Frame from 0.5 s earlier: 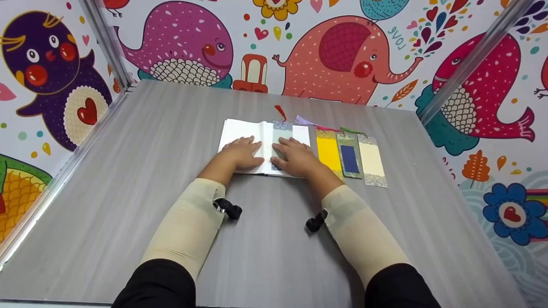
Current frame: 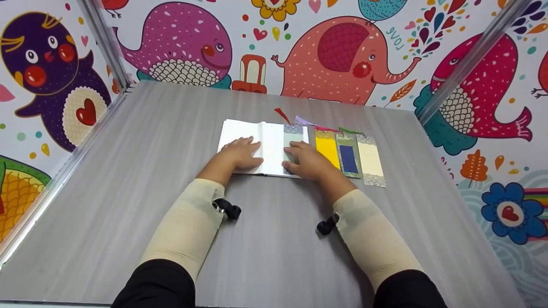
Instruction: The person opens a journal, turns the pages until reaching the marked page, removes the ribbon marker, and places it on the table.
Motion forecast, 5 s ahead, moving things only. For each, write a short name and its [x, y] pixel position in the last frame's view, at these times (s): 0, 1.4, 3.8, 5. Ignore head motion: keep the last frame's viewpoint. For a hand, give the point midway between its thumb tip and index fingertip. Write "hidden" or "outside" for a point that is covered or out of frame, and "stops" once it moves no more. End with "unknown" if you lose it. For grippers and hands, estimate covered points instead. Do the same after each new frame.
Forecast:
light blue bookmark with red ribbon: [294, 150] [302, 151] hidden [393, 165]
right hand: [281, 160] [312, 145] unknown

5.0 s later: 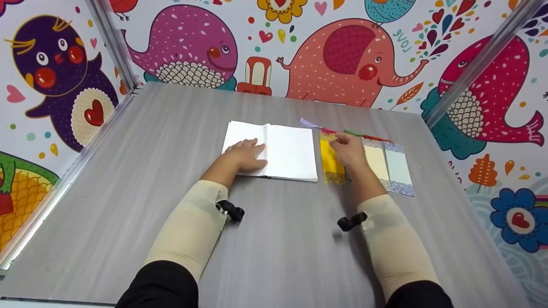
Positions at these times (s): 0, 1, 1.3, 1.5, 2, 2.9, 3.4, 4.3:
dark-covered journal with white pages: [269, 151] [269, 151] [269, 151] [269, 150] [269, 150] [272, 148] [279, 148] [291, 149]
left hand: [265, 156] [266, 156] [264, 164] [259, 162] [257, 158] [262, 140] [270, 128] [294, 134]
right hand: [333, 141] [286, 164] unknown

